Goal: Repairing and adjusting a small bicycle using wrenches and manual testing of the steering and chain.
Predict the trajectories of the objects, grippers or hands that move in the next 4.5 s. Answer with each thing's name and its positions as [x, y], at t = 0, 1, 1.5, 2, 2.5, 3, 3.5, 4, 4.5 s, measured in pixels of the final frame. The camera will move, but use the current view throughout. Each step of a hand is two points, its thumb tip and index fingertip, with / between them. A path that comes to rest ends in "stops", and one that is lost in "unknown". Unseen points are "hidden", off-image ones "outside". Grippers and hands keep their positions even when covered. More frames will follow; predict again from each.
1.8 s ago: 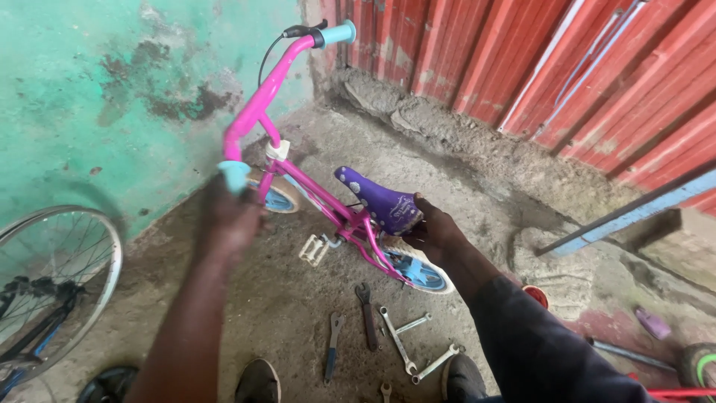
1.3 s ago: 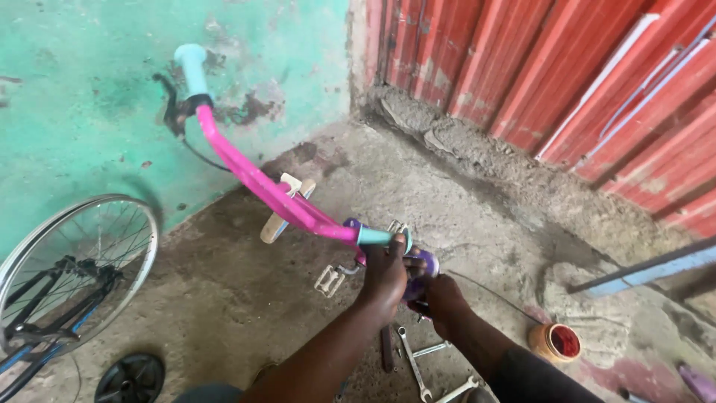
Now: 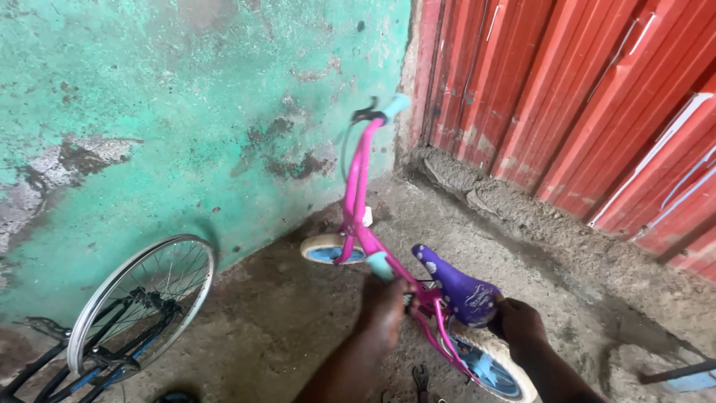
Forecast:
small pink bicycle with purple seat: [401, 272] [429, 296] [424, 291] [428, 315] [433, 331] [442, 333] [447, 332] [454, 328] [464, 321]
left hand: [404, 285]/[406, 283] [366, 252]/[347, 227] [488, 317]/[443, 279] [371, 312]/[369, 288] [399, 313]/[396, 304] [391, 323]/[389, 296] [399, 318]/[394, 303] [402, 305]/[396, 285] [416, 299]/[406, 277]
right hand: [502, 298]/[492, 305] [540, 303]/[569, 299] [466, 250]/[450, 216] [416, 357]/[411, 359] outside outside [374, 402]/[366, 402] [380, 372]/[374, 373] [385, 356]/[376, 356]

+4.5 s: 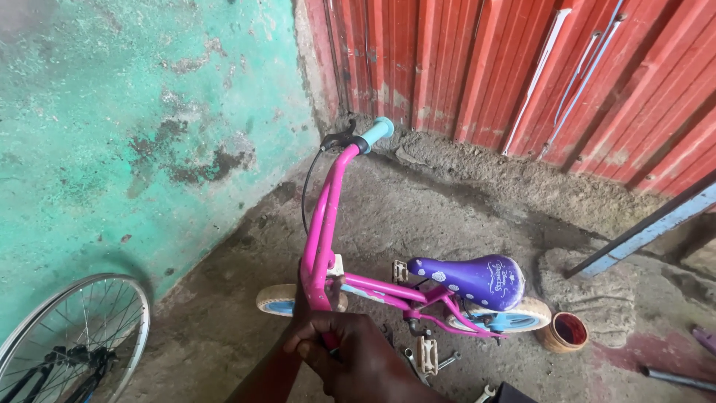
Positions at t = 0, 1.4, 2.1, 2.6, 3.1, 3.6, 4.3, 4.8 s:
small pink bicycle with purple seat: [386, 289] [415, 287] [415, 276] [352, 274] [328, 263] [322, 278] [338, 270] [352, 269]
left hand: [342, 278]/[327, 259] [381, 264]/[380, 226] [392, 272]/[382, 284] [393, 283]/[415, 309] [352, 295]/[377, 311] [332, 308]/[361, 319] [346, 290]/[366, 298] [366, 281]/[389, 287]
right hand: [305, 358]/[295, 361] [369, 238]/[361, 231] [509, 239]/[514, 251] [444, 220]/[409, 230] [435, 253]/[409, 256] [410, 272]/[389, 281] [413, 253]/[368, 293] [444, 236]/[404, 276]

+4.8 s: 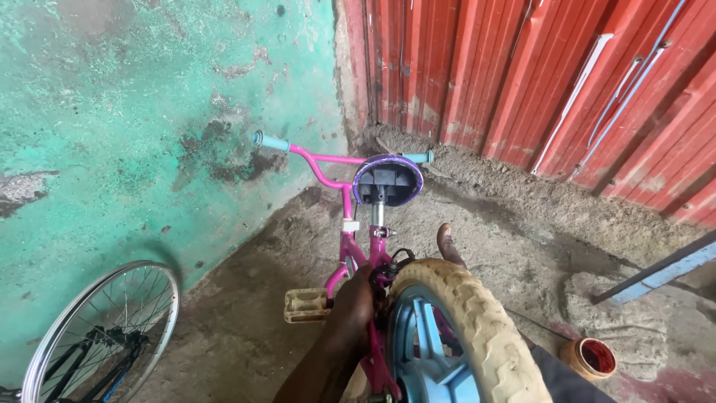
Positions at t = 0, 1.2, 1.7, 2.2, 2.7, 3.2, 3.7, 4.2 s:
small pink bicycle with purple seat: [360, 255] [380, 255] [398, 247] [363, 267] [392, 259] [407, 261] [398, 249] [382, 249]
left hand: [372, 265]/[392, 273] [388, 293]/[399, 312] [402, 315]/[395, 334] [378, 270]/[369, 287] [332, 256]/[356, 252] [364, 220]/[388, 224] [387, 260]/[382, 264] [398, 304]/[378, 278]
right hand: [447, 233]/[408, 270] [486, 207]/[420, 226] [444, 223]/[418, 232] [381, 287]/[373, 296] [405, 284]/[424, 278] [425, 289]/[452, 278] [402, 299]/[419, 277] [458, 216]/[459, 217]

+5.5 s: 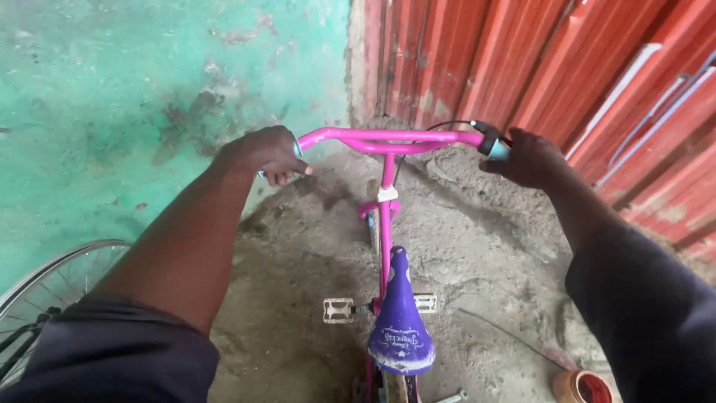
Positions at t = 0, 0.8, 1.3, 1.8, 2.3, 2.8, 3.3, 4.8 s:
small pink bicycle with purple seat: [387, 249] [380, 245] [379, 244] [380, 242] [385, 238] [385, 235] [384, 253] [386, 263]
left hand: [300, 172]/[282, 178] [281, 137]/[274, 151] [300, 146]/[279, 138] [297, 148]/[283, 142] [310, 127]/[294, 129] [297, 124]/[286, 120] [279, 158]/[269, 155] [288, 165]/[283, 162]
right hand: [481, 170]/[510, 138] [487, 169]/[506, 142] [490, 172]/[510, 154] [493, 171]/[511, 152] [502, 163]/[519, 153] [494, 162]/[510, 141] [490, 169]/[504, 149] [490, 184]/[515, 156]

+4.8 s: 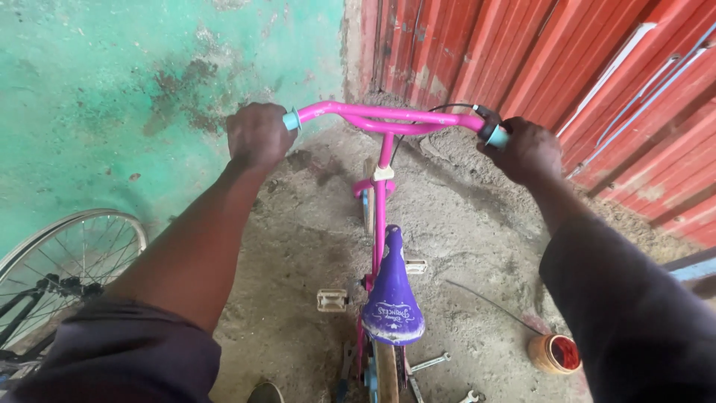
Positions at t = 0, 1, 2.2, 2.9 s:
left hand: [285, 127]/[280, 125] [266, 149]/[263, 140] [271, 132]/[262, 128] [275, 126]/[268, 121]
right hand: [484, 151]/[510, 123] [362, 265]/[363, 259] [427, 175]/[402, 178] [489, 144]/[501, 114]

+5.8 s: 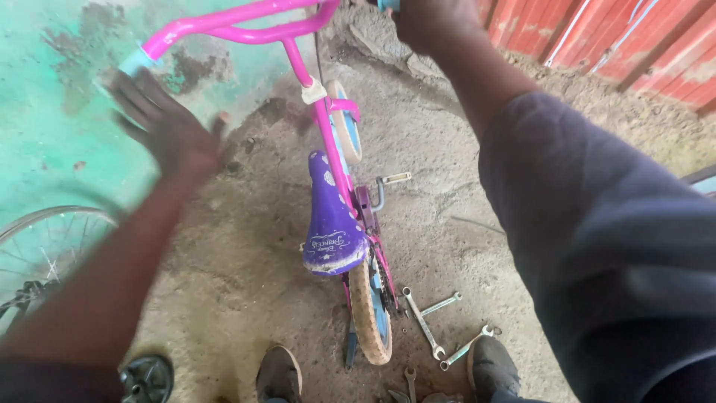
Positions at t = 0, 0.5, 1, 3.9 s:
small pink bicycle with purple seat: [338, 168] [336, 165] [408, 170] [432, 149]
left hand: [220, 117]/[145, 74] [359, 214]/[329, 210] [354, 193]/[336, 170] [372, 241]/[370, 221]
right hand: [407, 14]/[424, 22] [370, 89]/[395, 74] [556, 6]/[562, 25] [586, 59]/[585, 108]

